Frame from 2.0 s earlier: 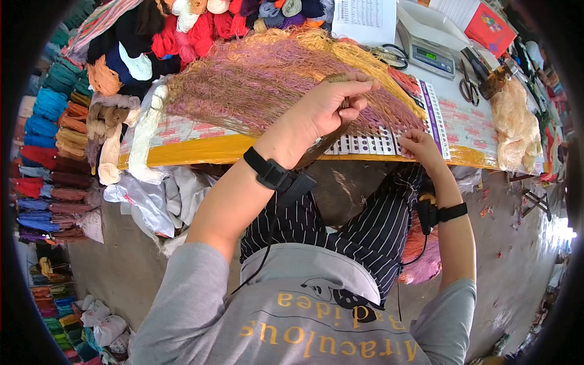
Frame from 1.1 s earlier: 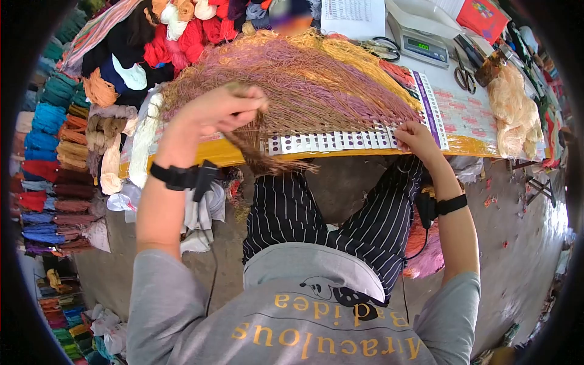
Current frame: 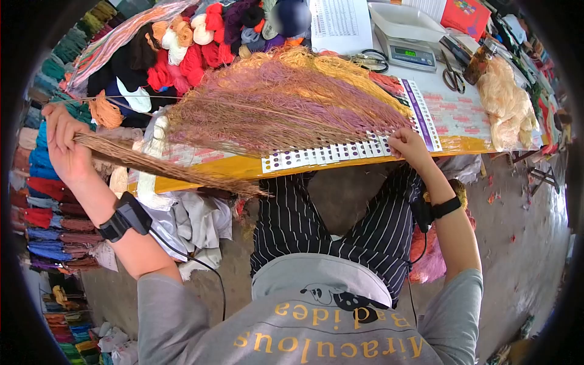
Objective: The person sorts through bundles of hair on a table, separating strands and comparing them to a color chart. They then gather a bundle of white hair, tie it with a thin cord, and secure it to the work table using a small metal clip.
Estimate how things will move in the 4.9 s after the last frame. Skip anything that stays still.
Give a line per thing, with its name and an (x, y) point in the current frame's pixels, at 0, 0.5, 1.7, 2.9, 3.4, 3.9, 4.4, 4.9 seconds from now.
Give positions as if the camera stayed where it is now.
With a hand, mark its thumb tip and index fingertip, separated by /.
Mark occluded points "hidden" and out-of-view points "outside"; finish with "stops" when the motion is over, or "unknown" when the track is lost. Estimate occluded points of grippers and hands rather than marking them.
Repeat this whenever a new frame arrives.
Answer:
bundle of brown threads: (123, 153) (133, 169) (298, 159) (302, 193) (298, 182) (272, 168) (357, 159) (358, 156)
thin brown thread strand: hidden hidden (387, 49) (436, 134) (380, 164) (449, 165) (395, 135) (387, 136)
left hand: (48, 114)/(46, 115) (80, 104)/(92, 73) (334, 169)/(356, 152) (331, 191)/(344, 198) (301, 140)/(313, 156) (253, 116)/(278, 118) (370, 122)/(378, 132) (382, 136)/(384, 136)
right hand: (390, 140)/(391, 143) (400, 132)/(401, 129) outside (456, 89)/(449, 91) (435, 157)/(437, 152) (543, 170)/(541, 173) (404, 138)/(402, 139) (393, 136)/(393, 141)

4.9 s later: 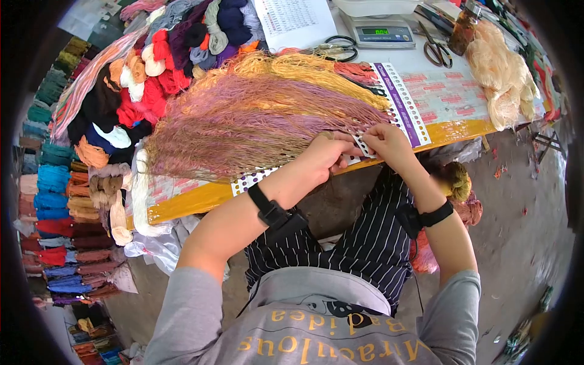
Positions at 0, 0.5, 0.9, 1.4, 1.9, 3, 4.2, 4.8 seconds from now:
bundle of brown threads: (327, 169) (288, 176) (325, 170) (188, 181) (216, 226) (160, 252) (144, 252) (261, 229)
thin brown thread strand: (359, 140) (344, 132) (360, 143) hidden hidden hidden hidden hidden
thin brown thread strand: hidden hidden hidden hidden hidden hidden (277, 259) (353, 211)
left hand: (352, 142)/(355, 140) (305, 117)/(315, 115) (356, 153)/(358, 150) (149, 111)/(158, 110) (134, 259)/(180, 268) (74, 227)/(73, 217) (77, 234)/(78, 217) (291, 233)/(299, 247)
right hand: (367, 138)/(368, 143) (364, 143)/(367, 146) (365, 139)/(367, 145) (361, 137)/(362, 146) (281, 175)/(243, 181) (375, 222)/(378, 230) (487, 167)/(485, 173) (467, 162)/(459, 171)

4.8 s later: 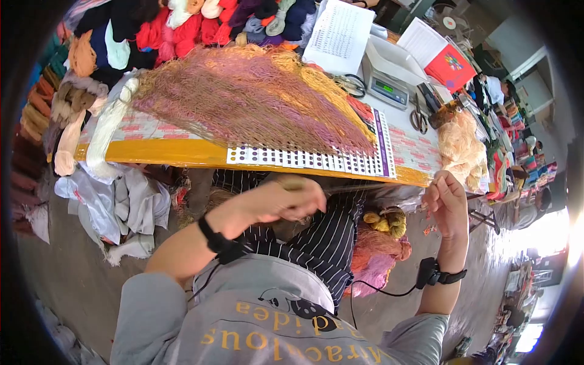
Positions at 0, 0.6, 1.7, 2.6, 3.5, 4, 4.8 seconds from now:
bundle of brown threads: (287, 187) (263, 165) (197, 174) (125, 177) (276, 180) (284, 184) (140, 175)
thin brown thread strand: (374, 187) (334, 224) (380, 174) (351, 170) (403, 175) (402, 183) (331, 188)
left hand: (318, 195)/(318, 210) (301, 176)/(300, 192) (204, 136)/(214, 140) (85, 125)/(90, 118) (314, 182)/(317, 172) (330, 191)/(329, 187) (108, 132)/(110, 124)
right hand: (442, 176)/(436, 180) (335, 196)/(323, 178) (479, 158)/(476, 154) (456, 159)/(451, 154) (469, 150)/(462, 150) (478, 164)/(472, 162) (469, 198)/(466, 195)

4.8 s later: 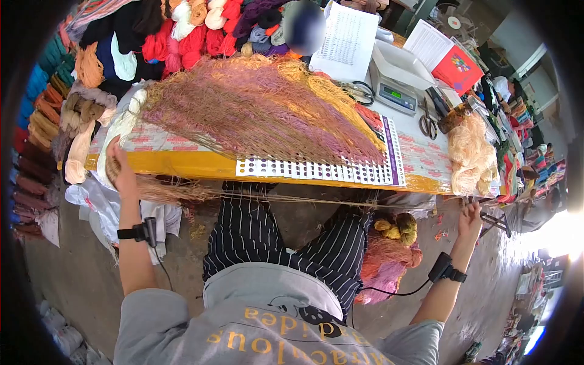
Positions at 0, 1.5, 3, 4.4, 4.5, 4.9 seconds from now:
bundle of brown threads: (151, 187) (214, 178) (264, 195) (203, 174) (191, 169) (176, 176)
thin brown thread strand: (338, 202) (374, 189) (388, 158) (289, 188) (293, 194) (378, 200)
left hand: (117, 146)/(119, 138) (237, 173)/(239, 185) (304, 204)/(314, 199) (228, 154)/(231, 144) (214, 147)/(218, 136) (144, 128)/(148, 115)
right hand: (478, 205)/(475, 202) (495, 191)/(494, 193) (497, 81)/(489, 87) (337, 195)/(340, 191) (363, 184)/(360, 186) (486, 222)/(482, 220)

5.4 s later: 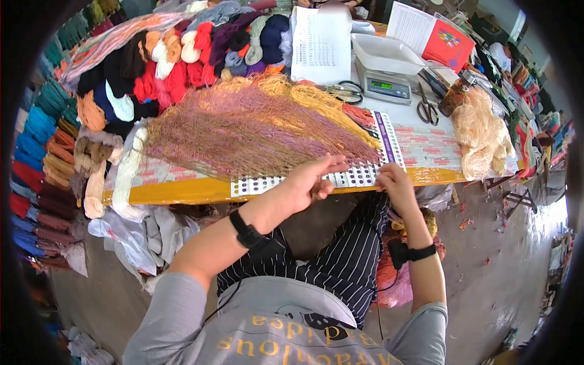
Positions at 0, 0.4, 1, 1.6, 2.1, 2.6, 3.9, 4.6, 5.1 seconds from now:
bundle of brown threads: (315, 190) (339, 184) (335, 163) (333, 160) (223, 165) (322, 191) (199, 189) (340, 187) (353, 165)
thin brown thread strand: (370, 172) (361, 166) (359, 166) (359, 166) hidden hidden hidden hidden hidden
thin brown thread strand: hidden hidden hidden hidden hidden hidden (361, 218) (372, 165) (369, 168)
left hand: (328, 155)/(342, 161) (350, 160)/(357, 170) (356, 168)/(355, 172) (353, 167)/(349, 171) (229, 104)/(237, 111) (326, 154)/(350, 165) (145, 136)/(165, 126) (353, 156)/(363, 169) (368, 168)/(372, 168)
right hand: (380, 176)/(380, 172) (368, 170)/(368, 173) (365, 171)/(366, 173) (365, 172)/(365, 175) (371, 168)/(368, 173) (341, 186)/(337, 191) (501, 224)/(499, 217) (375, 170)/(375, 173) (375, 168)/(374, 172)

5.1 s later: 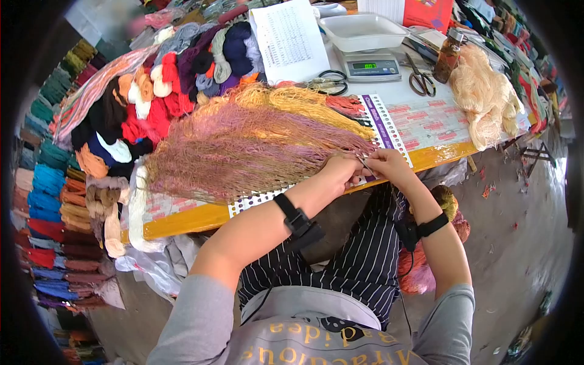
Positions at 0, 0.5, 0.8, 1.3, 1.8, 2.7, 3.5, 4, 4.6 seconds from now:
bundle of brown threads: (345, 164) (308, 182) (305, 178) (286, 168) (340, 169) (295, 193) (307, 203) (175, 221) (265, 198)
thin brown thread strand: (363, 163) (348, 157) (343, 157) (340, 141) (366, 164) hidden hidden hidden hidden
thin brown thread strand: hidden hidden hidden hidden hidden hidden (333, 203) (381, 201) (427, 176)
left hand: (362, 164)/(367, 163) (325, 141)/(331, 146) (318, 140)/(324, 146) (312, 126)/(321, 129) (365, 175)/(366, 181) (306, 163)/(333, 166) (300, 155)/(335, 166) (107, 181)/(119, 168) (258, 150)/(294, 157)
right hand: (370, 162)/(370, 166) (364, 166)/(367, 169) (363, 166)/(367, 168) (366, 166)/(368, 169) (372, 160)/(372, 166) (331, 188)/(329, 184) (350, 194)/(344, 204) (517, 190)/(515, 186) (444, 165)/(442, 161)

